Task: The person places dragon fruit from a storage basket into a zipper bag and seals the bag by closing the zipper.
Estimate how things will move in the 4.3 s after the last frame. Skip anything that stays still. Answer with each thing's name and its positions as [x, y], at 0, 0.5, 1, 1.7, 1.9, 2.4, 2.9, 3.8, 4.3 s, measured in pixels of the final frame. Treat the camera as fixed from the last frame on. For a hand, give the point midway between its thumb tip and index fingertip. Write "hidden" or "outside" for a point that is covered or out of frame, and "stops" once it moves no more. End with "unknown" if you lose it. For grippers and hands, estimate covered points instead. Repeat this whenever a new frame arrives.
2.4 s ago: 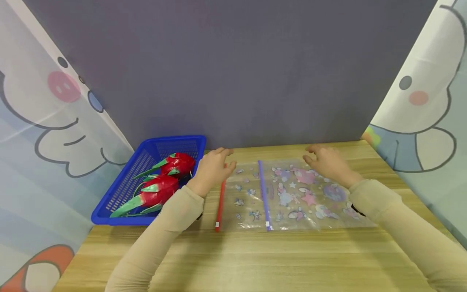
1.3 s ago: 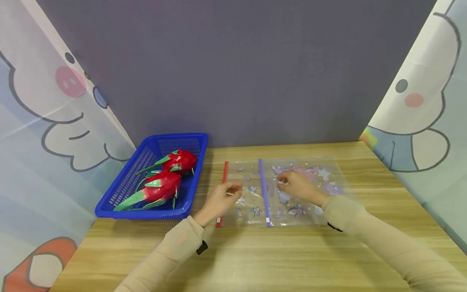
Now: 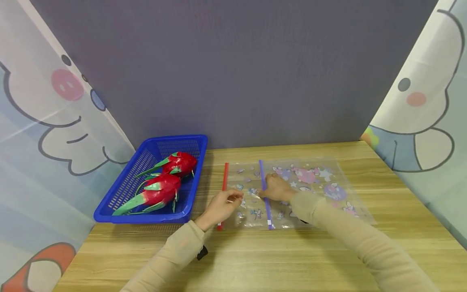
clear printed bag with purple zipper: [311, 193] [311, 193] [312, 193] [313, 193] [313, 190] [309, 190] [305, 190] [294, 188] [292, 187]
left hand: [242, 200] [242, 200] [243, 203] [245, 201] [246, 201] [251, 199] [259, 192] [275, 165] [272, 165]
right hand: [263, 191] [264, 192] [265, 192] [270, 191] [273, 185] [280, 175] [282, 173] [275, 169] [274, 169]

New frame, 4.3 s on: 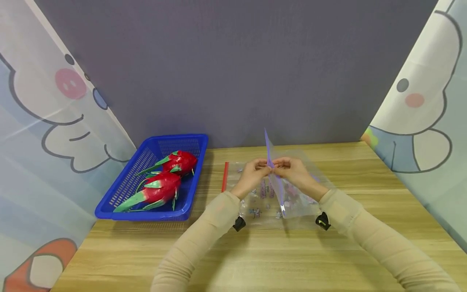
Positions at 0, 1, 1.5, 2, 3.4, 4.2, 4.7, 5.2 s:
clear printed bag with purple zipper: [290, 187] [283, 168] [280, 164] [281, 160] [279, 162] [280, 167] stops
left hand: [271, 165] [256, 163] [241, 162] [238, 167] [247, 170] [247, 173] [244, 175] [244, 182]
right hand: [273, 169] [290, 154] [303, 149] [312, 146] [298, 148] [289, 154] stops

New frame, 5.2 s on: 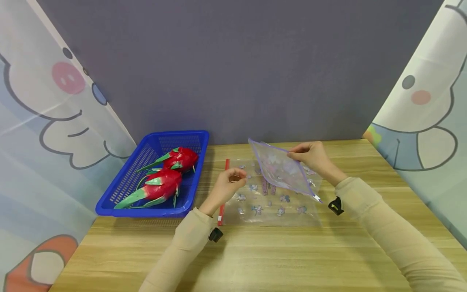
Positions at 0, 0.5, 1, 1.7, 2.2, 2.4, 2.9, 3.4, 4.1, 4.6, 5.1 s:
red dragon fruit with green leaves: [160, 186] [160, 186] [160, 186] [164, 185] [164, 185] [164, 185] [164, 186] [165, 185] [164, 180] [170, 171] [181, 167]
left hand: [246, 180] [224, 187] [179, 181] [159, 183] [162, 187] [162, 188] [161, 190] [161, 188] [159, 183] [166, 175] [177, 170]
right hand: [291, 154] [290, 155] [289, 155] [291, 155] [290, 155] [290, 156] [288, 156] [289, 155] [287, 158] [286, 160] [284, 160]

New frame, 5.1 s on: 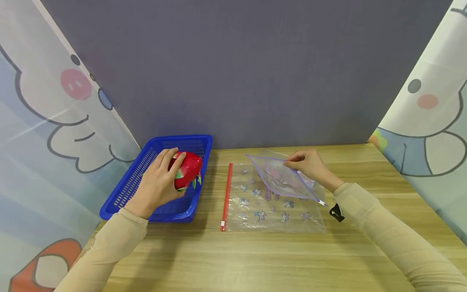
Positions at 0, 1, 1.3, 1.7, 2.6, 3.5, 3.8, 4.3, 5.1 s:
clear printed bag with purple zipper: [286, 177] [286, 177] [285, 179] [286, 183] [293, 184] [301, 156] [302, 161] [305, 162] [313, 165]
red dragon fruit with green leaves: [184, 171] [211, 169] [228, 173] [246, 178] [266, 190] [264, 186] [262, 182] [269, 184] [271, 188]
left hand: [180, 174] [208, 173] [227, 177] [244, 183] [265, 196] [266, 188] [263, 182] [270, 186] [272, 186]
right hand: [286, 165] [286, 165] [285, 167] [280, 169] [274, 169] [272, 171] [272, 171] [272, 172] [267, 177]

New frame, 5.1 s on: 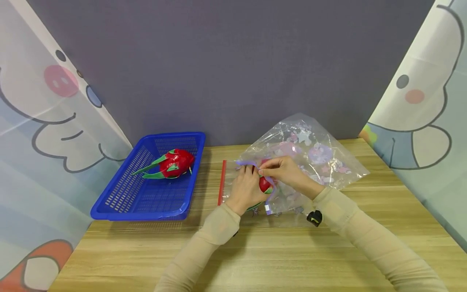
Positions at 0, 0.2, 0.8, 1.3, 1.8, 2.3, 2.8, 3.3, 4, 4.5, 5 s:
clear printed bag with purple zipper: [305, 160] [304, 160] [291, 179] [291, 176] [292, 173] [290, 174] [287, 177] [285, 176] [285, 176] [287, 175] [286, 172]
red dragon fruit with green leaves: [264, 184] [265, 185] [272, 180] [272, 176] [275, 168] [271, 169] [269, 172] [265, 175] [266, 175] [272, 175] [277, 174]
left hand: [265, 182] [266, 182] [271, 181] [277, 172] [282, 165] [280, 165] [274, 167] [255, 170] [251, 166] [257, 165] [254, 159]
right hand: [260, 173] [261, 172] [269, 161] [272, 155] [278, 149] [278, 151] [273, 149] [275, 147] [276, 147] [283, 144] [292, 142]

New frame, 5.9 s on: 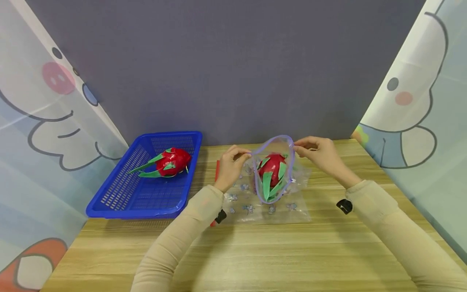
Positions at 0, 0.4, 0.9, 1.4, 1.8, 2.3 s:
clear printed bag with purple zipper: [280, 169] [280, 168] [275, 161] [275, 149] [278, 145] [276, 134]
red dragon fruit with green leaves: [272, 173] [272, 173] [272, 170] [275, 159] [274, 157] [272, 153]
left hand: [252, 154] [252, 154] [248, 148] [243, 136] [243, 128] [243, 110]
right hand: [296, 148] [292, 186] [295, 175] [310, 150] [319, 133] [317, 113]

